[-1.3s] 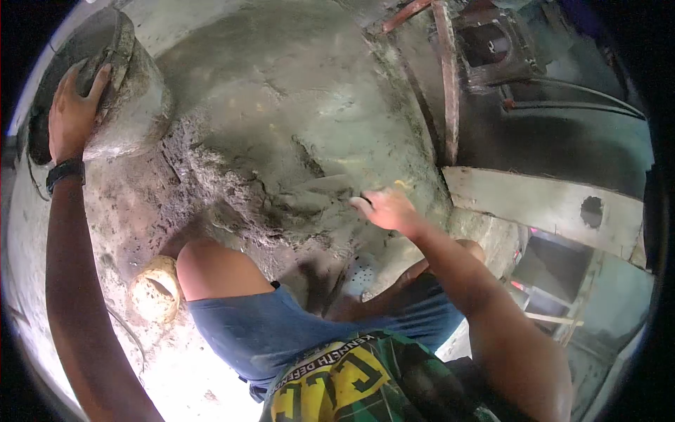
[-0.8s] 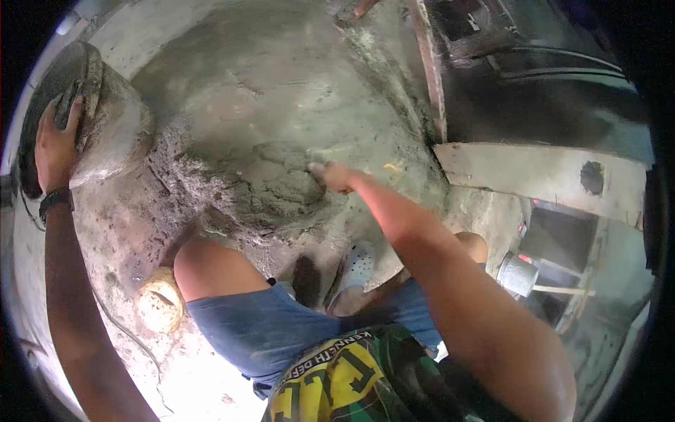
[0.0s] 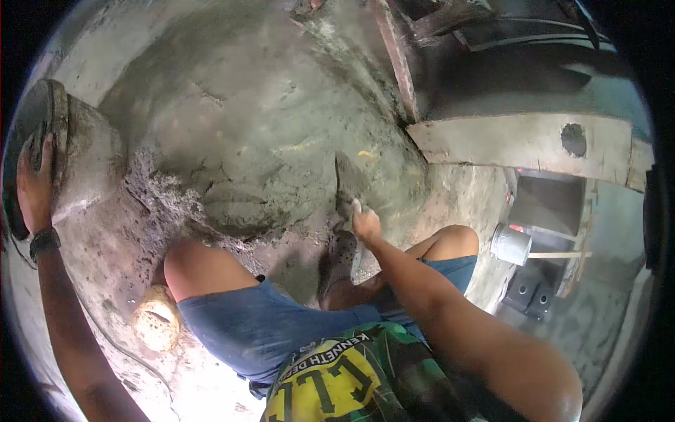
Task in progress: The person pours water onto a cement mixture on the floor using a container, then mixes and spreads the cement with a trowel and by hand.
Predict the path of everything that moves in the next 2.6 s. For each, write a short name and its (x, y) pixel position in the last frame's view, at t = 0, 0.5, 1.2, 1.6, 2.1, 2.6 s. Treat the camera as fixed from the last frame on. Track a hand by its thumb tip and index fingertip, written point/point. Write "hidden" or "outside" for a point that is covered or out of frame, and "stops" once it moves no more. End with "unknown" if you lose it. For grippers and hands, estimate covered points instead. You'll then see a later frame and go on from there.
cement trowel: (349, 184) (265, 185) (268, 189) (247, 211) (299, 175) (298, 167)
left hand: (30, 175)/(41, 135) (38, 160)/(43, 134) (49, 145)/(26, 142) (44, 143)/(24, 141) (25, 180)/(39, 140) (34, 176)/(34, 143)
right hand: (356, 200)/(360, 209) (287, 221)/(295, 223) (289, 209)/(282, 194) (286, 235)/(287, 225) (293, 217)/(304, 208) (304, 212)/(314, 206)

